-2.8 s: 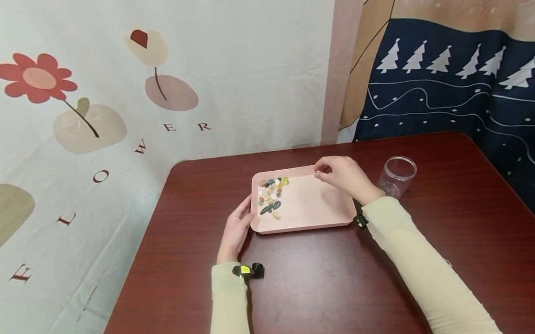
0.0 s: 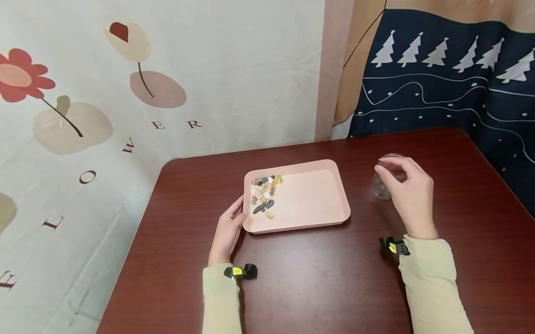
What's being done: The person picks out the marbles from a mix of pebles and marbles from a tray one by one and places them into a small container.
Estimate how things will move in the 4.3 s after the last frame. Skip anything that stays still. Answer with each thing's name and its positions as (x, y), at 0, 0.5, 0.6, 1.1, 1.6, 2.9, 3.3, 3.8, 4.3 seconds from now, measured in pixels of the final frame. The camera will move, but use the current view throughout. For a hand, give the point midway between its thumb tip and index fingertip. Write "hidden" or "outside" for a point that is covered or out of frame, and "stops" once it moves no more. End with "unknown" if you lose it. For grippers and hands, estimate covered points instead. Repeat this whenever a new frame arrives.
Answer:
dark glass marble: (379, 163) (399, 160) (401, 160) (403, 163) (404, 163) (404, 164) hidden hidden hidden
right hand: (373, 163) (394, 159) (396, 159) (398, 161) (398, 162) (399, 163) (399, 162) (399, 162) (403, 159)

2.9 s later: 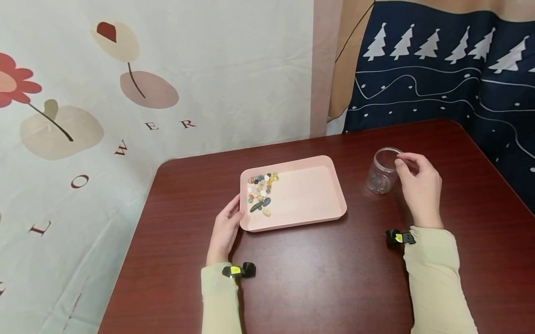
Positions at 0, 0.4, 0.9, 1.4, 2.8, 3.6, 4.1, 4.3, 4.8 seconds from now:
right hand: (393, 157) (393, 156) (393, 156) (397, 153) (376, 154) (335, 167) (310, 180) stops

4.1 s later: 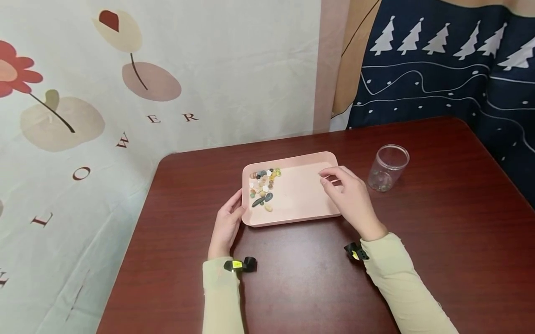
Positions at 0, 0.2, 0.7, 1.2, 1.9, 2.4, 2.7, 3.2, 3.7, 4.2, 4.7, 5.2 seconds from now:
right hand: (313, 176) (315, 175) (313, 172) (302, 167) (291, 159) (284, 159) (282, 161) (274, 166) (271, 171) (270, 174) (271, 177) (270, 178)

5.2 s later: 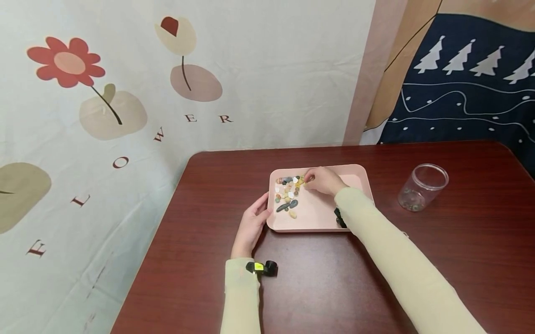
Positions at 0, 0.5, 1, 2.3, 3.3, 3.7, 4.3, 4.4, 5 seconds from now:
yellow-green glass marble: (304, 179) (306, 178) (313, 177) (327, 177) (353, 191) (360, 189) (370, 185) (370, 185) (399, 174)
right hand: (297, 184) (301, 184) (307, 180) (318, 179) (344, 192) (352, 190) (361, 185) (363, 184) (390, 173)

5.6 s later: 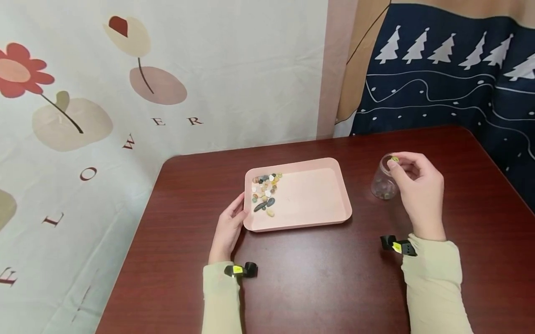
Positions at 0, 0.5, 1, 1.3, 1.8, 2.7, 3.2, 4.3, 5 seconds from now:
yellow-green glass marble: (395, 159) (408, 159) (413, 159) (415, 160) (405, 163) (404, 164) (393, 185) stops
right hand: (386, 159) (400, 157) (406, 158) (407, 158) (398, 162) (399, 162) unknown

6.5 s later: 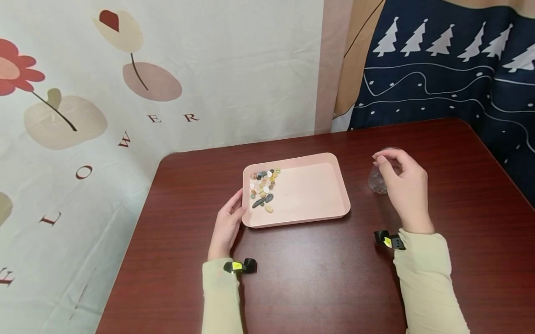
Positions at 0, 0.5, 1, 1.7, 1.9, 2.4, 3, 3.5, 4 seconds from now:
right hand: (371, 155) (353, 162) (335, 170) (317, 174) (310, 173) (291, 167) (278, 162) (266, 153) (270, 155)

